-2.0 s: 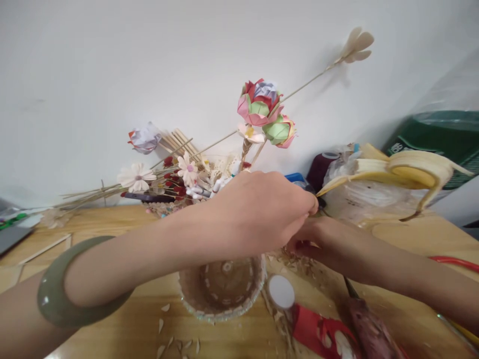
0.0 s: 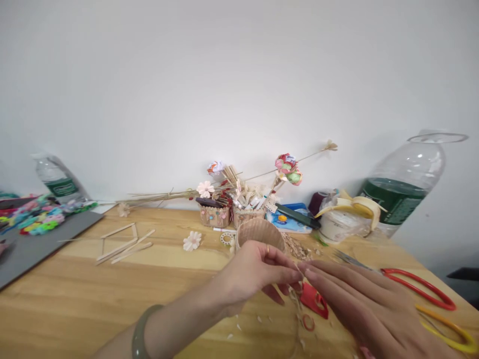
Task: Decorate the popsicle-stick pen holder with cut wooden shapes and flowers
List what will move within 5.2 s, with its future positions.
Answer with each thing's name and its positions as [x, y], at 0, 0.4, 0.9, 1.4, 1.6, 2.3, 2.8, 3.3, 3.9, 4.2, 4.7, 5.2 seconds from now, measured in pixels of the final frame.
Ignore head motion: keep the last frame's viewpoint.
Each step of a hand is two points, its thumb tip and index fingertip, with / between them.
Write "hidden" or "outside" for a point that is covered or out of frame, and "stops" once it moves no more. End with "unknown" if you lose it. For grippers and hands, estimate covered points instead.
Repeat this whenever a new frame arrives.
lace-trimmed popsicle-stick pen holder: [260, 236] [260, 236] [260, 236] [260, 236] [260, 236] [260, 236] [254, 249] [250, 248] [246, 240] [251, 241] [251, 239] [263, 242]
small wooden petal piece: [301, 265] [297, 267] [296, 268] [277, 265] [271, 262] [266, 256] [285, 249] [277, 256] [269, 260] [271, 270] [283, 277] [301, 245]
left hand: [310, 277]/[300, 280] [303, 269]/[295, 272] [292, 265]/[291, 264] [282, 264]/[279, 266] [274, 260]/[272, 263] [262, 246]/[264, 253] [232, 255]/[251, 259] [237, 252]/[239, 247] [242, 228]/[240, 235] [245, 215]/[245, 224] [246, 223]/[252, 212] [251, 257]/[263, 209]

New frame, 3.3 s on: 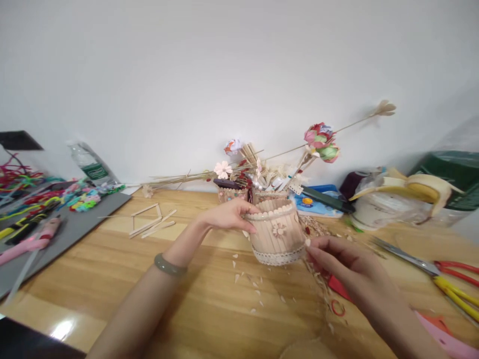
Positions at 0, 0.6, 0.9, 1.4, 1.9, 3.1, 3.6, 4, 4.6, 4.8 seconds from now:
lace-trimmed popsicle-stick pen holder: [276, 232] [271, 223] [279, 225] [281, 222] [294, 227] [306, 225] [306, 228] [308, 236] [312, 242] [307, 236]
small wooden petal piece: [308, 242] [298, 246] [302, 257] [318, 266] [341, 232] [305, 238] [308, 240] [305, 236] [306, 240] [299, 236]
left hand: [261, 236]/[262, 230] [267, 211]/[263, 218] [270, 197]/[270, 207] [272, 205]/[279, 194] [280, 242]/[290, 190] [308, 239]/[305, 217] [315, 241]/[306, 217] [313, 237]/[303, 216] [311, 243]/[309, 221] [310, 238]/[303, 218]
right hand: [307, 248]/[308, 261] [297, 250]/[299, 264] [300, 260]/[299, 268] [313, 267]/[312, 273] [336, 238]/[332, 240] [309, 242]/[309, 246] [309, 245]/[310, 249] [312, 242]/[314, 239] [314, 244]/[312, 239] [315, 259]/[313, 251]

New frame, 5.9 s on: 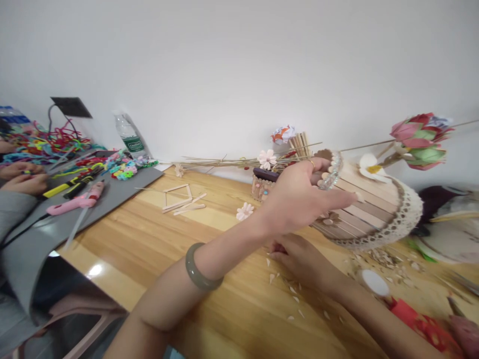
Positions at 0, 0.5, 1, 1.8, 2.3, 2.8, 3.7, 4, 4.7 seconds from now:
lace-trimmed popsicle-stick pen holder: [364, 201] [351, 205] [365, 240] [385, 246] [392, 245] [382, 246] [368, 244] [358, 235] [340, 218]
small wooden petal piece: [360, 196] [348, 203] [363, 233] [389, 243] [395, 243] [387, 241] [374, 238] [371, 242] hidden
left hand: [384, 195]/[353, 173] [349, 205]/[342, 188] [369, 237]/[371, 220] [414, 251]/[398, 221] [415, 249]/[401, 220] [407, 257]/[396, 222] [387, 247]/[387, 228] unknown
right hand: [281, 253]/[276, 256] [362, 283]/[364, 292] [417, 249]/[402, 251] [415, 257]/[399, 240] [417, 257]/[403, 239] [401, 254]/[390, 241] [391, 245]/[374, 241] [388, 250]/[383, 256] [359, 293]/[343, 297]

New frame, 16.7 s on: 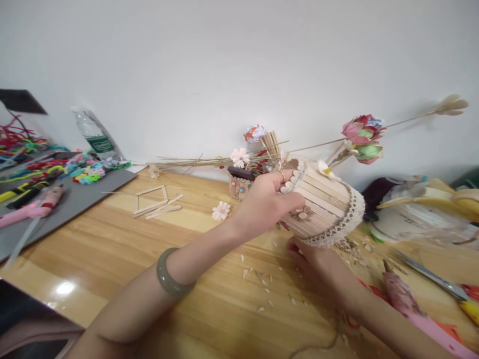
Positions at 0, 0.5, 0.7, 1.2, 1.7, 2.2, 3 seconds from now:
lace-trimmed popsicle-stick pen holder: [323, 203] [326, 214] [329, 219] [360, 246] [370, 255] [376, 258] [377, 264]
small wooden petal piece: hidden hidden hidden [425, 275] [390, 263] [392, 266] [397, 262]
left hand: [304, 204]/[319, 193] [307, 212]/[324, 203] [310, 217]/[323, 209] [338, 248]/[360, 232] [351, 263]/[380, 240] [354, 265]/[380, 242] [359, 268]/[382, 245]

